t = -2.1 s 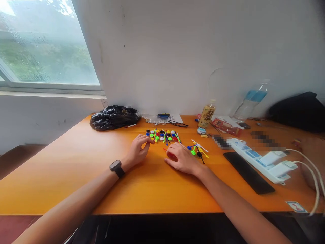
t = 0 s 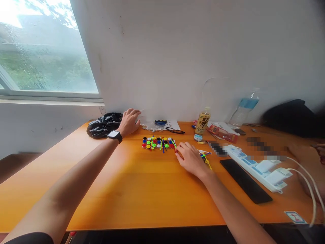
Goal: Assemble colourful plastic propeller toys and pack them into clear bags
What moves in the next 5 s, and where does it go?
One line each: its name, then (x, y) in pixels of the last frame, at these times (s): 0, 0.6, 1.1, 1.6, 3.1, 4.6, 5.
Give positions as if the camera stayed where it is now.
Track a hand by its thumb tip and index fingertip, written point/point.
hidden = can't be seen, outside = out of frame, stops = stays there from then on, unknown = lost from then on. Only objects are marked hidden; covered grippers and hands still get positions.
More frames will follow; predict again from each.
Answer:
clear plastic bag: hidden (161, 167) (164, 163) (158, 180) (152, 180) (150, 173) (149, 174)
left hand: (141, 121)/(143, 116) (155, 152)/(152, 141) (152, 160)/(149, 153) (153, 168)/(157, 156) (157, 192)/(160, 159) (156, 188)/(157, 158) (156, 188)/(158, 157)
right hand: (178, 152)/(177, 154) (165, 158)/(165, 155) (170, 150)/(172, 148) (164, 167)/(162, 160) (165, 175)/(160, 174) (159, 178)/(159, 175) (161, 189)/(153, 172)

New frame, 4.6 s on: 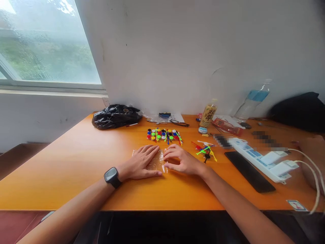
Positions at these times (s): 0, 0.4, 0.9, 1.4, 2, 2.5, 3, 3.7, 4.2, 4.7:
clear plastic bag: (156, 163) (155, 163) (155, 160) (156, 158) (159, 154) (158, 154) (160, 154) (161, 149) (162, 150) (163, 150)
red propeller toy: (198, 147) (198, 147) (198, 147) (198, 147) (198, 147) (198, 147) (198, 147) (197, 144) (196, 143) (183, 133)
left hand: (162, 176)/(162, 149) (162, 177)/(163, 148) (163, 170)/(163, 142) (164, 169)/(163, 141) (162, 165)/(160, 140) (160, 164)/(159, 141) (159, 164)/(160, 141) (159, 162)/(158, 140) unknown
right hand: (165, 167)/(164, 164) (167, 177)/(159, 161) (160, 159)/(162, 162) (161, 157)/(163, 158) (166, 149)/(167, 151) (169, 162)/(173, 160) (173, 154)/(171, 156) (177, 137)/(178, 141) (192, 146)/(196, 146) (184, 125)/(183, 125)

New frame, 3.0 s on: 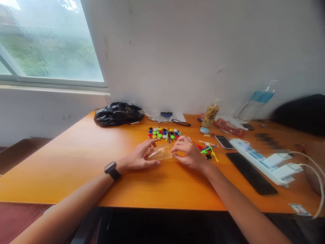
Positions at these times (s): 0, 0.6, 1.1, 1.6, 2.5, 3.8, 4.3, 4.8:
clear plastic bag: (160, 153) (162, 148) (163, 149) (164, 150) (158, 146) (163, 157) (162, 155) (161, 154)
red propeller toy: (201, 148) (198, 145) (197, 143) (184, 133) (156, 151) (155, 161) stops
green propeller toy: (205, 152) (205, 152) (205, 152) (205, 152) (205, 152) (204, 152) (190, 142) (164, 148)
right hand: (174, 154)/(172, 155) (178, 137)/(179, 140) (193, 146)/(197, 146) (186, 125)/(185, 125) (166, 152)/(166, 152) (197, 148)/(199, 145) (191, 136)/(192, 136) (169, 145)/(173, 145)

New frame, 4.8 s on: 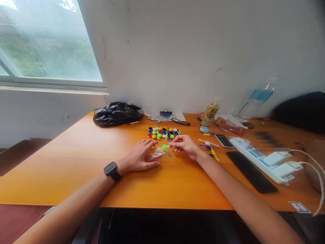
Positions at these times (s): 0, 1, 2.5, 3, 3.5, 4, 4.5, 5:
clear plastic bag: (161, 153) (158, 153) (155, 155) (155, 155) (155, 155) (162, 156) (154, 163) (155, 160)
red propeller toy: (154, 159) (151, 159) (146, 163) (146, 163) (146, 163) (141, 166) (136, 169) (144, 165)
green propeller toy: (165, 147) (155, 156) (150, 159) (150, 159) (150, 159) (151, 158) (152, 158) (154, 157)
white propeller toy: (208, 143) (208, 143) (193, 124) (172, 143) (173, 148) (167, 147) (166, 149) (169, 142)
right hand: (169, 144)/(173, 144) (163, 152)/(165, 148) (193, 127)/(193, 129) (177, 143)/(176, 145) (175, 147)/(173, 148) (169, 147)/(169, 147) (168, 147)/(167, 147) (171, 140)/(171, 140)

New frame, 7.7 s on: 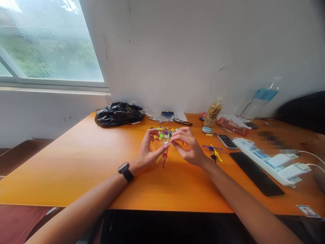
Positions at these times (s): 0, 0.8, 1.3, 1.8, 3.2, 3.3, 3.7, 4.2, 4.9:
red propeller toy: (165, 157) (167, 158) (170, 154) (169, 154) (169, 154) (168, 153) (171, 154) (170, 156) (170, 156)
green propeller toy: (159, 159) (159, 151) (163, 151) (163, 151) (162, 150) (162, 150) (163, 151) (163, 151) (161, 151)
white propeller toy: (167, 143) (158, 144) stops
blue propeller toy: (211, 148) (210, 146) (210, 145) (205, 122) (172, 144) (170, 146) (169, 148) (169, 151) (168, 151)
left hand: (166, 145)/(159, 133) (170, 159)/(168, 145) (170, 160)/(169, 148) (170, 159)/(169, 150) (169, 156)/(169, 153) (169, 156)/(169, 154) (172, 157)/(171, 152) (173, 156)/(172, 153) (171, 154)/(170, 151)
right hand: (173, 143)/(170, 144) (186, 135)/(185, 136) (205, 148)/(208, 147) (209, 117)/(208, 115) (178, 138)/(173, 141) (175, 141)/(170, 143) (171, 143)/(170, 143) (186, 128)/(179, 122) (212, 151)/(209, 147)

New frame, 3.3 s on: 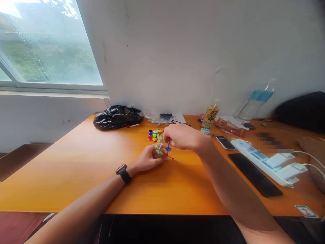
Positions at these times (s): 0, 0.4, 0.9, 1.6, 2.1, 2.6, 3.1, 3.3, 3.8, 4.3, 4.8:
blue propeller toy: (168, 148) (168, 150) (168, 153) (167, 153) (167, 153) (167, 153) (167, 153) (167, 153) (167, 153) (168, 153) (163, 153)
black and yellow propeller toys: (212, 158) (212, 158) (212, 158) (213, 158) (202, 141) (172, 129) (168, 138) (166, 145) (163, 149) (162, 148) (158, 147)
left hand: (168, 158)/(167, 156) (170, 159)/(169, 154) (171, 158)/(170, 155) (170, 156)/(168, 153) (169, 158)/(168, 154) (170, 157)/(168, 154) (171, 158)/(169, 154) (171, 159)/(169, 154) (171, 158)/(169, 155) (169, 150)/(169, 152) (160, 138)/(163, 142)
right hand: (173, 143)/(168, 145) (169, 145)/(168, 146) (184, 130)/(177, 124) (210, 152)/(207, 149) (202, 134)/(199, 131) (172, 121)/(173, 123) (171, 131)/(170, 133) (167, 138)/(166, 140) (170, 140)/(167, 142) (169, 150)/(166, 149) (168, 135)/(160, 132)

